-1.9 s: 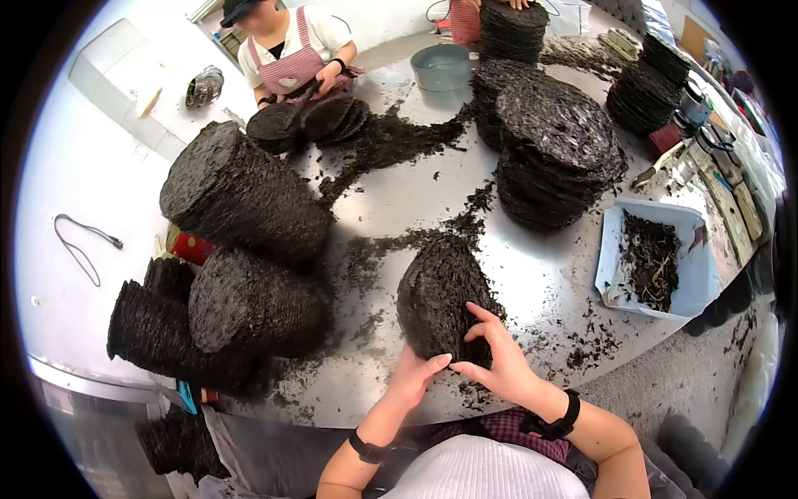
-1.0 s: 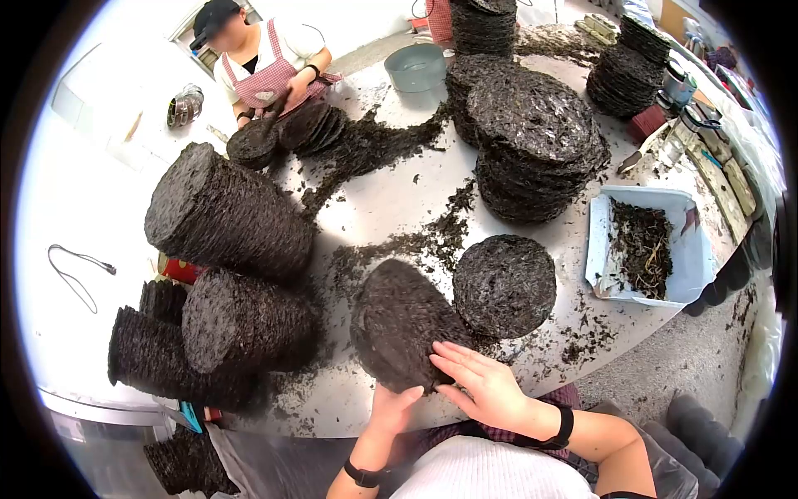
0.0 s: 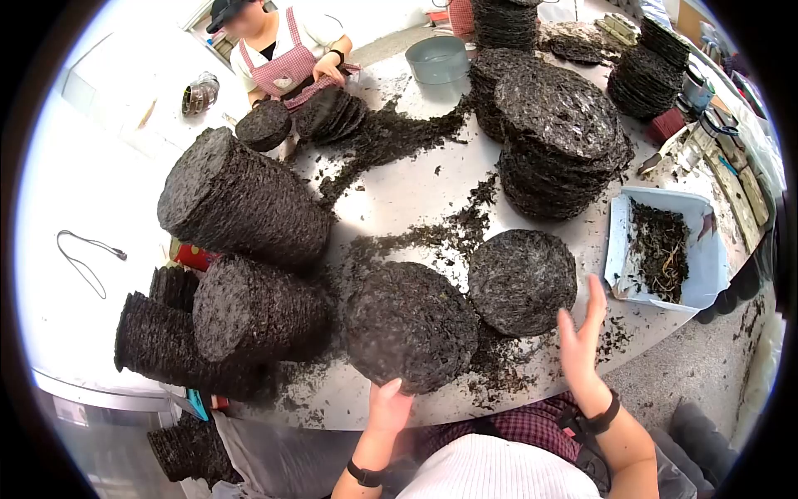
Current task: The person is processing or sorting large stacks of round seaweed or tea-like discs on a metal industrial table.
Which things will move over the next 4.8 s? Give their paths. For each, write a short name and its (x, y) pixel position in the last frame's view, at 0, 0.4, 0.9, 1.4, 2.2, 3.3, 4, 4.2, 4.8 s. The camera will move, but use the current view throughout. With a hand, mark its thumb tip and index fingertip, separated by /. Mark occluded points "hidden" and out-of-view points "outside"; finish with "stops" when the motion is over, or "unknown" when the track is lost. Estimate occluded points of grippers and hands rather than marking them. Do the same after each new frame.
thin bunch of seaweed discs: (410, 327) (417, 322) (403, 325) (407, 326) (491, 278) hidden hidden hidden hidden
small pile of seaweed discs: (522, 282) (522, 282) (522, 282) (522, 282) (522, 282) (558, 91) (583, 104) (583, 98) hidden
medium stack of seaweed discs: (262, 309) (262, 309) (262, 309) (262, 309) (262, 309) (262, 309) (262, 309) (262, 309) (302, 299)
left hand: (400, 383)/(393, 346) (415, 384)/(407, 348) (386, 378)/(391, 353) (384, 374)/(387, 351) (458, 337)/(470, 301) (432, 329)/(406, 299) (314, 371)/(288, 368) (259, 371)/(257, 366) (295, 374)/(304, 363)
right hand: (563, 311)/(585, 279) (461, 386)/(455, 354) (552, 331)/(562, 301) (503, 352)/(498, 323) (570, 332)/(583, 309) (611, 88)/(626, 87) (620, 105)/(623, 106) (633, 99)/(645, 106) (280, 366)/(236, 333)

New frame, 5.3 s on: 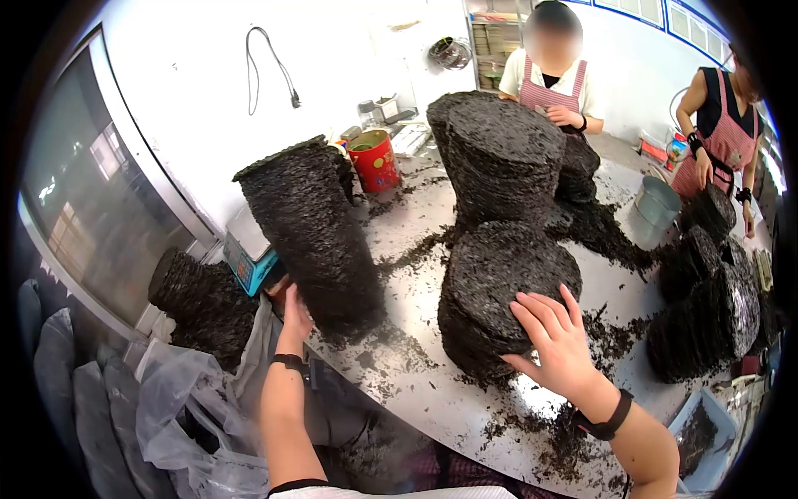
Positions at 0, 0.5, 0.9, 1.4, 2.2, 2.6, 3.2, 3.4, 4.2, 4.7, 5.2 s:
tall stack of seaweed discs: (312, 237) (350, 224) (396, 210) (390, 211) (386, 229) stops
short stack of seaweed discs: hidden hidden hidden hidden (531, 173) (639, 403) (569, 388) (573, 388) (608, 377) (617, 379) (594, 378)
pile of seaweed discs: hidden hidden hidden hidden hidden hidden (680, 377) (666, 399) (649, 404) stops
left hand: (294, 280)/(296, 285) (337, 277)/(330, 267) (371, 268)/(358, 252) (341, 231)/(353, 229) (388, 269)/(424, 226) (563, 391)/(578, 394) (496, 414)/(492, 382) (535, 418)/(503, 373) (582, 428)/(563, 370) (568, 432)/(573, 393) (551, 422)/(562, 384)
right hand: (511, 358)/(517, 307) (503, 364)/(509, 310) (430, 190)/(422, 118) (403, 185)/(391, 156) (637, 290)/(675, 204) (624, 477)/(659, 454) (663, 434)/(676, 415) (669, 438)/(667, 431) (602, 455)/(627, 422) (635, 444)/(653, 418) (648, 438)/(666, 434)

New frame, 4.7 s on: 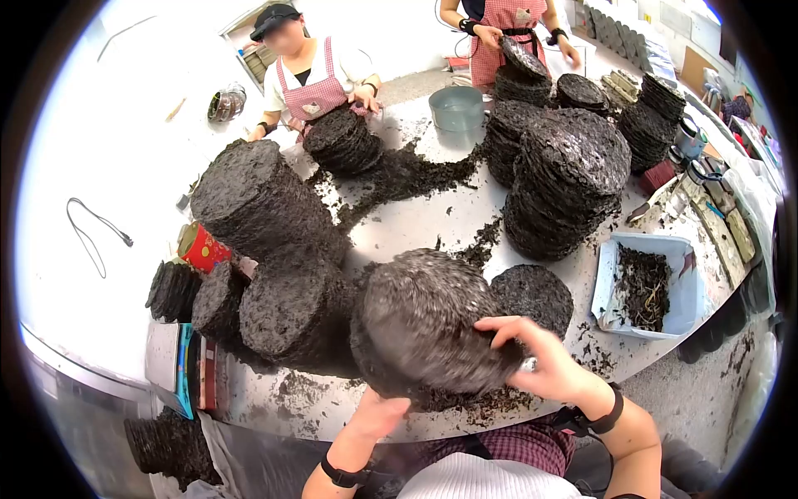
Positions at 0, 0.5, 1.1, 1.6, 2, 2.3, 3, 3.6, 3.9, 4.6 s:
short stack of seaweed discs: (426, 327) (415, 334) (413, 339) (408, 337) (406, 340) (404, 347) (411, 347) stops
single seaweed disc: hidden hidden hidden hidden hidden (502, 266) (532, 295) hidden hidden hidden
left hand: (406, 401)/(410, 356) (379, 401)/(387, 356) (405, 414)/(403, 360) (379, 399)/(387, 363) (399, 419)/(391, 367) (383, 414)/(379, 368) (417, 415)/(405, 378) (426, 424)/(406, 383) (431, 425)/(414, 384) (427, 422)/(406, 379)
right hand: (499, 375)/(497, 342) (560, 333)/(586, 311) (449, 418)/(453, 380) (555, 328)/(592, 309) (438, 417)/(429, 360) (550, 324)/(548, 303) (452, 406)/(444, 384) (505, 380)/(516, 343) (456, 408)/(451, 386) (510, 384)/(513, 355)

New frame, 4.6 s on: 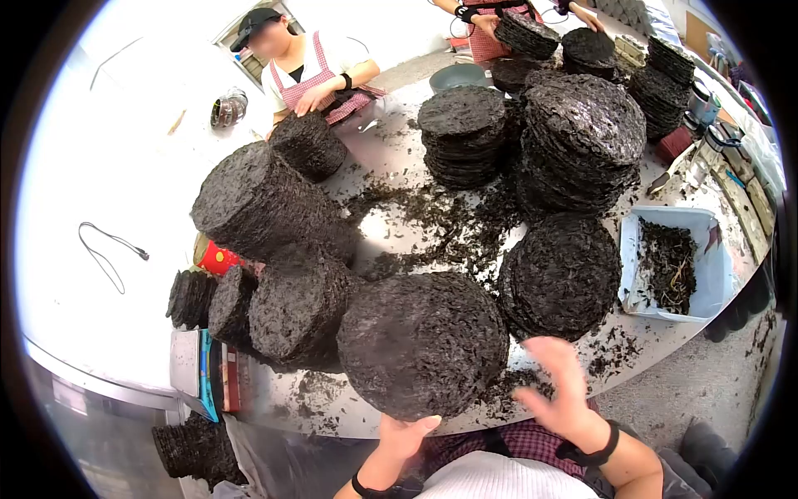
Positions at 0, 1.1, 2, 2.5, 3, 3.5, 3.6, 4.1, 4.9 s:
short stack of seaweed discs: (423, 346) (443, 334) (408, 328) (405, 327) (409, 330) (428, 334) (433, 333) (431, 336) (430, 340)
left hand: (438, 422)/(416, 377) (398, 368)/(395, 352) (439, 397)/(414, 354) (436, 394)/(415, 357) (440, 396)/(410, 354) (457, 411)/(429, 368) (455, 408)/(427, 365) (452, 411)/(427, 364) (455, 414)/(431, 367)
right hand: (524, 382)/(527, 351) (564, 329)/(578, 301) (458, 402)/(458, 356) (451, 400)/(453, 355) (505, 357)/(500, 337) (491, 405)/(487, 370) (477, 399)/(469, 376) (563, 343)/(577, 313) (573, 341)/(589, 314)

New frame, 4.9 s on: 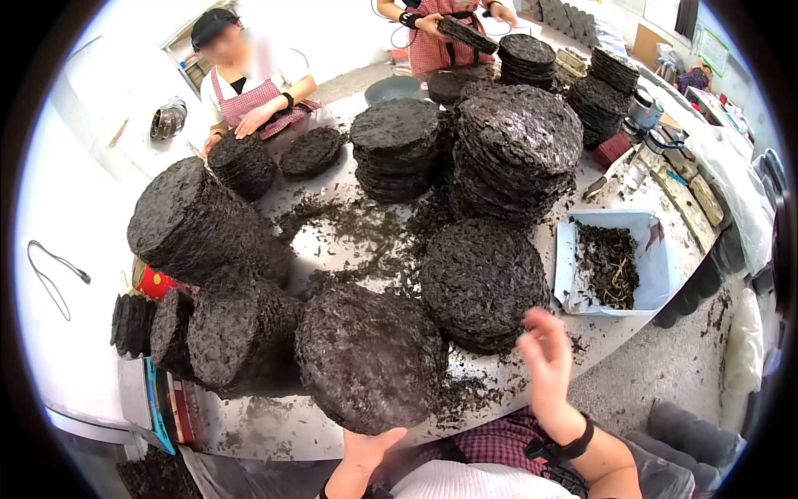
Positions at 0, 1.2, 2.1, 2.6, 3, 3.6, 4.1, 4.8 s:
short stack of seaweed discs: (369, 358) (378, 359) (358, 364) (382, 343) hidden hidden hidden hidden
pile of seaweed discs: (484, 286) (484, 286) (484, 286) (484, 286) (484, 286) (490, 285) (487, 310) (472, 309)
left hand: (404, 430)/(373, 385) (414, 429)/(392, 390) (408, 436)/(389, 393) (385, 415)/(371, 376) (376, 383)/(336, 361) (468, 372)/(450, 328) (430, 398)/(436, 383) (441, 410)/(445, 381)
right hand: (516, 348)/(529, 320) (432, 416)/(424, 399) (430, 418)/(420, 399) (524, 352)/(519, 338) (573, 299)/(572, 296) (551, 313)/(549, 311) (539, 264)/(536, 251) (478, 230)/(481, 227)

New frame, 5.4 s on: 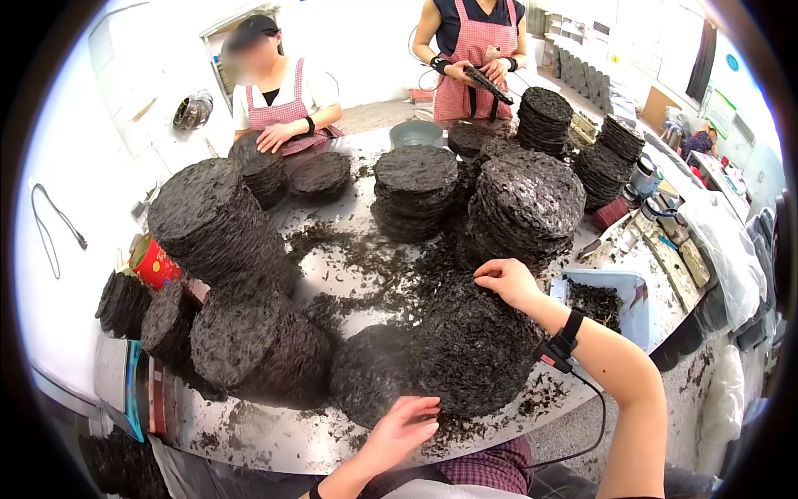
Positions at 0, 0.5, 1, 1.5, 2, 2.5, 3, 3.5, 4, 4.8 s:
low stack of seaweed discs: (375, 373) (375, 373) (375, 373) (375, 373) (375, 373) (383, 377) (396, 367) (415, 375) (372, 398) (386, 394)
pile of seaweed discs: (476, 342) (487, 332) (487, 332) (492, 320) (497, 276) (498, 255) stops
left hand: (433, 427)/(437, 402) (437, 419)/(438, 393) (466, 405)/(466, 369) (392, 415)/(388, 397) (370, 426)/(328, 399) (362, 408)/(334, 395) (342, 385)/(358, 386) (417, 420)/(403, 385) (384, 453)/(357, 413) (410, 449)/(384, 416)
right hand: (479, 279)/(480, 277) (553, 280)/(550, 283) (620, 312)/(622, 305) (493, 384)/(479, 357) (501, 320)/(486, 294) (460, 414)/(454, 401) (446, 410)/(444, 379) (437, 436)/(445, 390) (511, 374)/(520, 352) (427, 455)/(426, 422)

